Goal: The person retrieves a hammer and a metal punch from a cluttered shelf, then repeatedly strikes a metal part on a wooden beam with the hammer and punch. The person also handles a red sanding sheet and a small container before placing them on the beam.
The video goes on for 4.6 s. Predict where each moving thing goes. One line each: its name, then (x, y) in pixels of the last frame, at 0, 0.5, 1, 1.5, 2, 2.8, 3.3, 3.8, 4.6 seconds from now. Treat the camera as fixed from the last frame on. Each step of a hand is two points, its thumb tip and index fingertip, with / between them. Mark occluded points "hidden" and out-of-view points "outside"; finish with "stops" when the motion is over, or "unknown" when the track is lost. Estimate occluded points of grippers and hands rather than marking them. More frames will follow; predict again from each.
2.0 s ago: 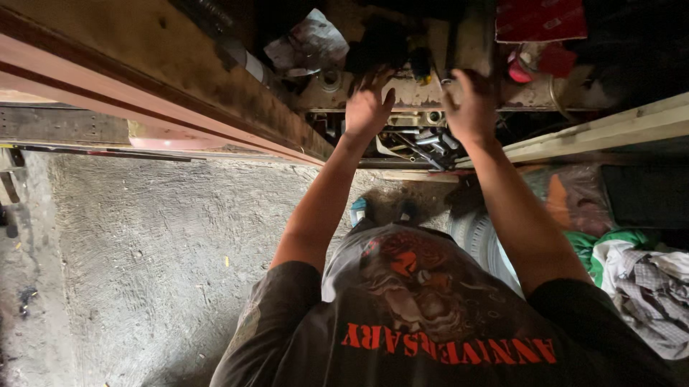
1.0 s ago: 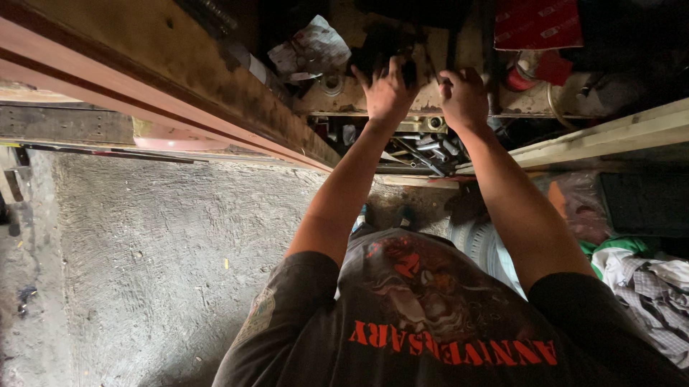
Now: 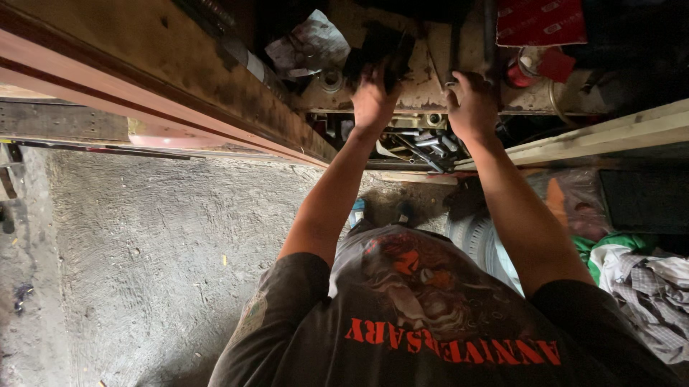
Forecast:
steel hammer: (489, 38) (489, 32) (481, 34) (474, 34) (470, 45) (458, 92) (446, 119) (413, 151) (277, 175)
yellow and black screwdriver: (394, 65) (380, 68) (381, 69) (377, 63) (372, 57) (371, 73) (369, 106) (324, 156) (223, 202)
left hand: (400, 83)/(386, 50) (389, 82)/(370, 54) (386, 88)/(367, 54) (389, 70)/(366, 51) (382, 67)/(365, 51) (374, 77)/(374, 61) (367, 118)/(363, 104) (329, 167)/(320, 155) (238, 205)/(227, 200)
right hand: (443, 88)/(454, 68) (467, 75)/(503, 42) (455, 72)/(469, 59) (460, 58)/(474, 47) (452, 87)/(456, 79) (451, 145)/(458, 134) (447, 174)/(458, 156) (433, 195)/(436, 175) (327, 197)/(320, 180)

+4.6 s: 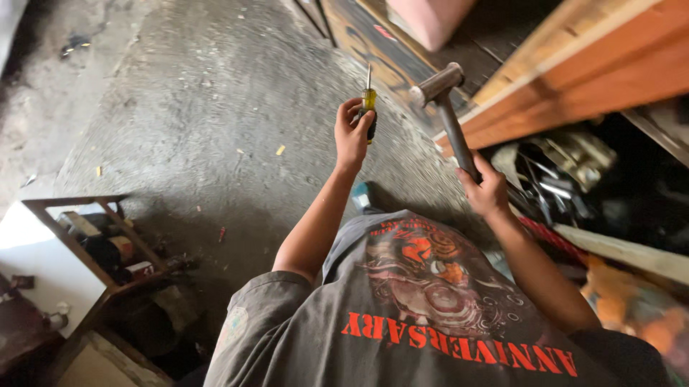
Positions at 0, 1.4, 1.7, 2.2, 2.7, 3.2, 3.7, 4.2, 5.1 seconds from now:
steel hammer: (448, 116) outside outside outside outside outside outside outside outside
yellow and black screwdriver: (368, 100) outside outside outside outside outside outside outside outside
left hand: (370, 113)/(362, 100) outside outside outside outside outside outside outside outside
right hand: (458, 169)/(464, 150) (371, 24)/(373, 11) (366, 21)/(374, 20) (352, 34)/(369, 26) (352, 23)/(371, 16) (364, 15)/(379, 6) (370, 21)/(383, 9) (364, 21)/outside (348, 1)/outside

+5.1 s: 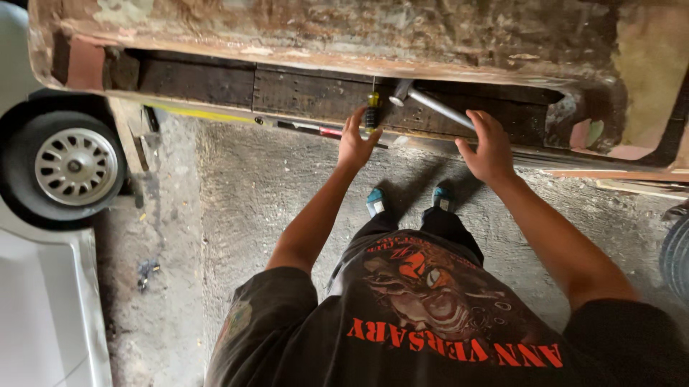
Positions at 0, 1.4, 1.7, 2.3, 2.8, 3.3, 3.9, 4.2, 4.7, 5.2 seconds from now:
left hand: (381, 131)/(364, 105) (568, 240)/(597, 204) (610, 240)/(644, 208) outside outside outside outside outside outside outside
right hand: (459, 141)/(470, 112) (610, 269)/(653, 263) (646, 283)/outside outside outside outside outside outside outside outside

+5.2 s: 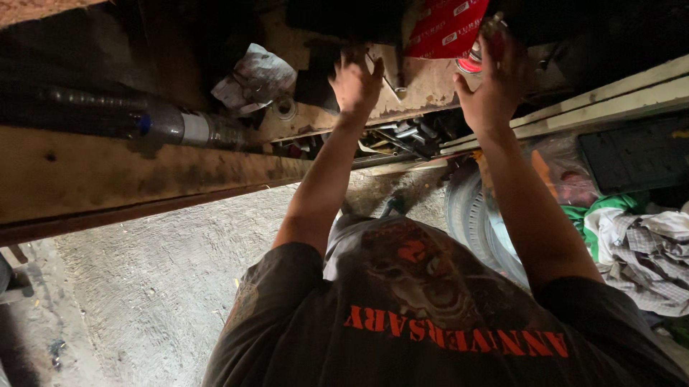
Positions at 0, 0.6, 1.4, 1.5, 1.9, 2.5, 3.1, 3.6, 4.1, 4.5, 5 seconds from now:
red-handled screwdriver: (377, 71) (377, 70) hidden hidden hidden (367, 49) (371, 37) (384, 48) (388, 46) (391, 63) (379, 77)
small red tin can with red piece on top: (475, 58) (475, 58) (478, 54) (478, 51) (476, 72) (474, 75) (473, 73) (470, 78) (468, 83) (459, 97) (437, 118)
left hand: (383, 58)/(363, 41) (376, 48)/(357, 18) (363, 57)/(360, 34) (359, 60)/(356, 38) (363, 70)/(360, 47) (361, 70)/(357, 44) (364, 67)/(361, 42) (379, 68)/(380, 53) (379, 73)/(384, 57) (378, 88)/(384, 66) (369, 108)/(372, 86)
right hand: (456, 82)/(481, 39) (453, 72)/(486, 23) (458, 41)/(484, 13) (463, 43)/(486, 17) (462, 61)/(484, 42) (466, 75)/(487, 51) (461, 74)/(484, 52) (458, 76)/(481, 53) (454, 87)/(479, 66) (453, 99)/(472, 79) (428, 124)/(448, 102)

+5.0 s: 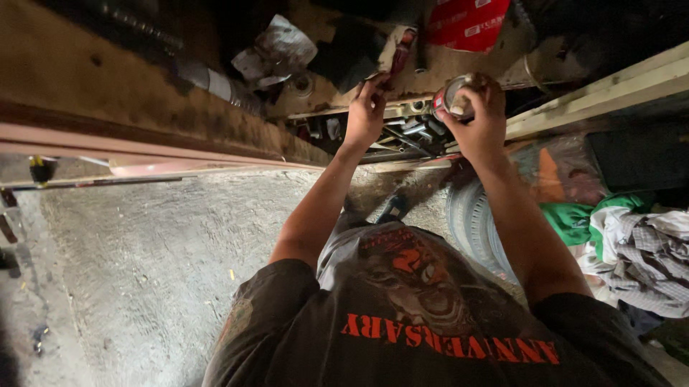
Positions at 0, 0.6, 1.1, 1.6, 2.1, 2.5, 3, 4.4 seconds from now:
red-handled screwdriver: (399, 58) (361, 113) (296, 177) (200, 230) (125, 251) (70, 242) (42, 217) (7, 179)
small red tin can with red piece on top: (454, 101) (412, 133) (353, 176) (259, 225) (187, 230) (132, 211) (77, 190) (67, 164)
left hand: (382, 97)/(386, 75) (358, 142)/(358, 127) (322, 185)/(323, 175) (259, 222)/(261, 214) (207, 226)/(204, 221) (168, 223)/(160, 218) (145, 205)/(141, 204) (100, 185)/(95, 182)
right hand: (440, 115)/(461, 93) (409, 145)/(423, 122) (370, 176)/(379, 157) (303, 208)/(298, 191) (244, 203)/(229, 188) (199, 193)/(177, 177) (160, 181)/(132, 163) (142, 169)/(132, 153)

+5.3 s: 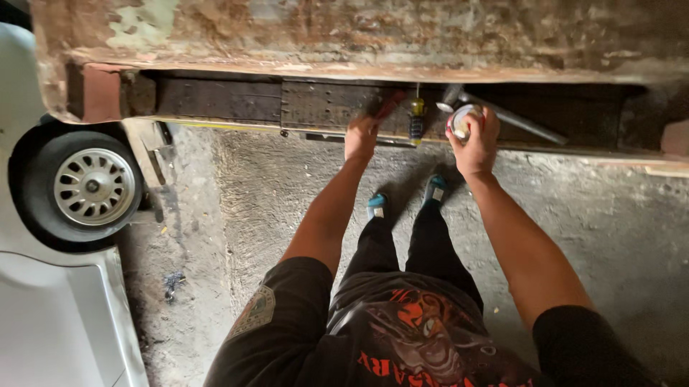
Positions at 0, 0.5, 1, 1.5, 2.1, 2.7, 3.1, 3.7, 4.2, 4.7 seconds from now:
left hand: (379, 123)/(377, 120) (384, 119)/(386, 113) (385, 123)/(384, 108) (396, 127)/(391, 100) (444, 173)/(451, 140) (593, 231)/(620, 203) (642, 260)/(670, 236) outside outside outside
right hand: (448, 134)/(467, 118) (444, 136)/(462, 112) (447, 137)/(467, 106) (451, 141)/(476, 108) (497, 194)/(528, 175) (631, 269)/(680, 267) (667, 296)/outside outside outside outside

